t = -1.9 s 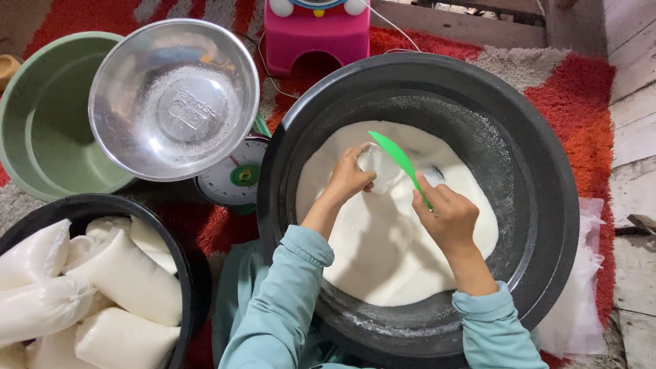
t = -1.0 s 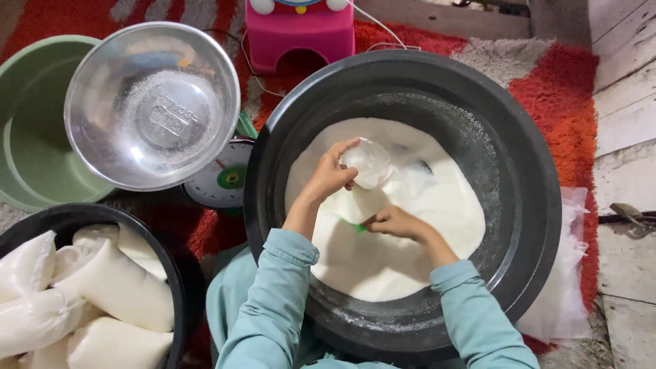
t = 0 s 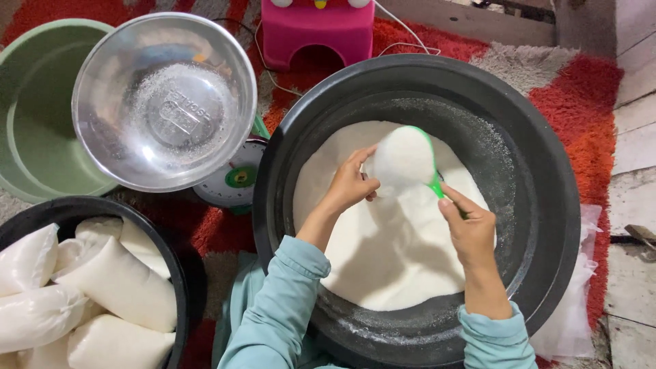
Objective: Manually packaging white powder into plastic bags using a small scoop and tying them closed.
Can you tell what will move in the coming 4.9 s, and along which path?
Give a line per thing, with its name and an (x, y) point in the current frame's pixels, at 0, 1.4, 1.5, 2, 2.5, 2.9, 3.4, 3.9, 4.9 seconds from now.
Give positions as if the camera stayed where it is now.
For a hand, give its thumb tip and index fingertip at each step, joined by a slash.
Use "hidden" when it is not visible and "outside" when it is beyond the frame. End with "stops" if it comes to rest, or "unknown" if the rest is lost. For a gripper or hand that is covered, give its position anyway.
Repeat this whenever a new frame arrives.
green plastic scoop: (422, 163) (395, 224) (382, 209) (370, 236) (441, 174) (424, 159) (419, 158) (406, 182) (399, 218)
right hand: (439, 201)/(441, 185) (434, 237)/(428, 227) (405, 229)/(402, 218) (385, 239)/(392, 246) (476, 203)/(470, 191) (445, 196)/(448, 180) (435, 200)/(438, 184) (438, 213)/(435, 199) (436, 226)/(425, 220)

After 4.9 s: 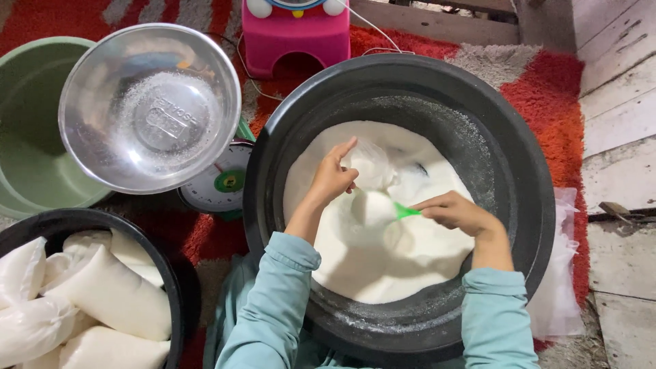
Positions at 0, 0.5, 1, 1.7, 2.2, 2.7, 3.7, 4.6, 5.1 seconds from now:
green plastic scoop: (387, 210) (413, 146) (405, 149) (403, 149) (392, 157) (394, 220) (392, 208) (407, 150) (401, 148)
left hand: (350, 173)/(352, 139) (357, 176)/(358, 140) (358, 175)/(360, 138) (359, 174)/(361, 139) (358, 175)/(361, 138) (350, 172)/(353, 137) (354, 168)/(359, 135) (361, 171)/(365, 136) (359, 171)/(365, 134)
right hand: (423, 215)/(412, 210) (437, 183)/(436, 169) (421, 185)/(424, 171) (415, 189)/(420, 174) (409, 189)/(409, 175) (428, 233)/(424, 224) (427, 217)/(417, 210) (426, 185)/(429, 170) (418, 190)/(422, 174)

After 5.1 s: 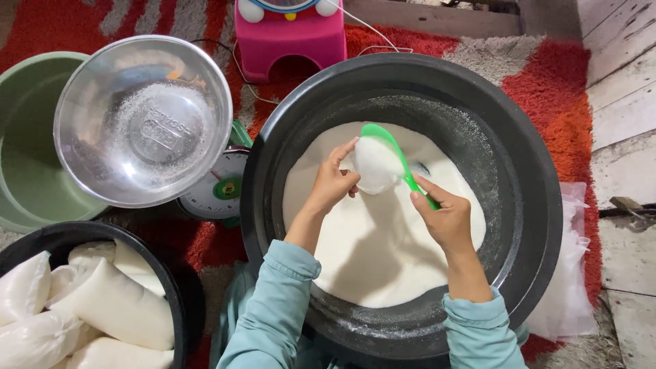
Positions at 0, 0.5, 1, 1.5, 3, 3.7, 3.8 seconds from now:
green plastic scoop: (394, 153) (387, 161) (372, 214) (351, 224) (398, 154) stops
right hand: (412, 195)/(416, 178) (407, 195)/(406, 179) (403, 228)/(398, 216) (367, 232)/(362, 225) (422, 192)/(426, 176) (412, 197)/(416, 180) (412, 198)/(415, 180)

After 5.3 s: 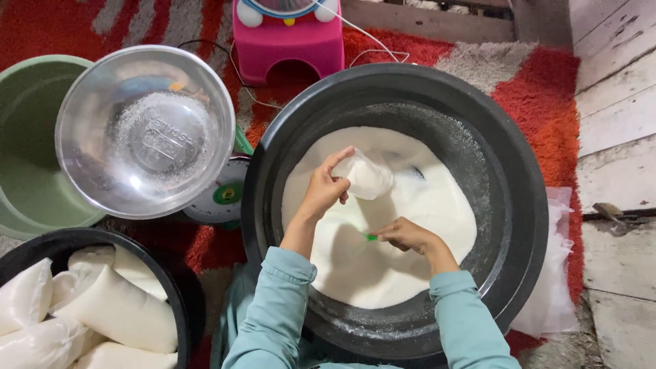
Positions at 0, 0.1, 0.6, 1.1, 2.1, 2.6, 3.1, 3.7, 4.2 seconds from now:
green plastic scoop: (363, 237) (361, 237) (422, 203) (426, 203) (455, 213) (397, 255) (400, 259) (420, 199) (409, 201)
clear plastic bag: (366, 176) (365, 178) (378, 200) (397, 223) (384, 210) (380, 211) stops
left hand: (344, 186)/(352, 150) (342, 188)/(351, 153) (357, 207)/(363, 164) (380, 237)/(376, 189) (369, 229)/(371, 185) (360, 229)/(366, 184) (361, 226)/(363, 182) (370, 228)/(366, 181) (370, 228)/(364, 181)
right hand: (379, 239)/(372, 239) (389, 240)/(383, 238) (461, 231)/(451, 220) (463, 242)/(459, 224) (482, 257)/(489, 235) (410, 264)/(415, 261) (439, 265)/(431, 270) (468, 231)/(464, 219) (452, 234)/(449, 218)

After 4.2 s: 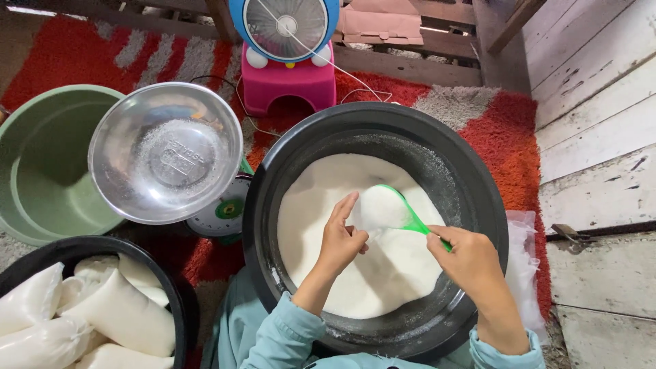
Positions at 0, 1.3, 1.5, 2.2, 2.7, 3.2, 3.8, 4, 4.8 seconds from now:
green plastic scoop: (396, 212) (385, 181) (373, 175) (407, 201) (383, 270) (404, 240) (392, 211) (388, 214) (383, 209)
left hand: (362, 236)/(357, 195) (358, 236)/(355, 194) (356, 234)/(354, 193) (340, 231)/(341, 189) (342, 237)/(344, 192) (342, 235)/(342, 193) (345, 240)/(344, 198) stops
right hand: (432, 241)/(430, 228) (388, 218)/(399, 203) (387, 216)/(383, 206) (430, 220)/(430, 222) (384, 272)/(387, 272) (438, 253)/(438, 258) (427, 232)/(426, 226) (421, 234)/(422, 229) (411, 233)/(414, 232)

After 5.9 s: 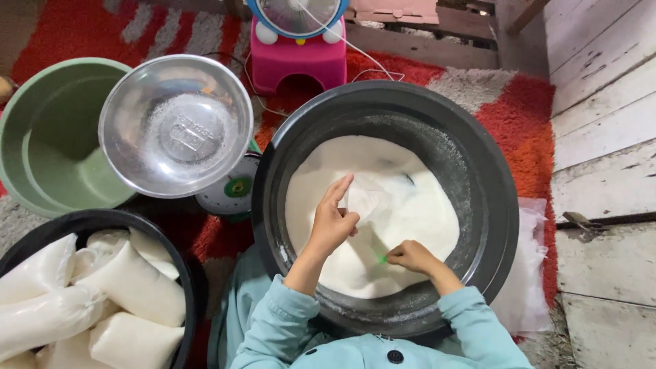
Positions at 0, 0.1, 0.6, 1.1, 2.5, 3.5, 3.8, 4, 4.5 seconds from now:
green plastic scoop: (380, 257) (382, 252) (427, 202) (400, 190) (412, 193) (402, 240) (423, 206) (407, 195) (398, 193)
right hand: (388, 260)/(389, 256) (399, 257)/(399, 255) (458, 231)/(456, 226) (430, 219)/(429, 209) (437, 219)/(438, 210) (434, 253)/(429, 250) (457, 234)/(455, 228) (440, 224)/(440, 215) (430, 219)/(427, 211)

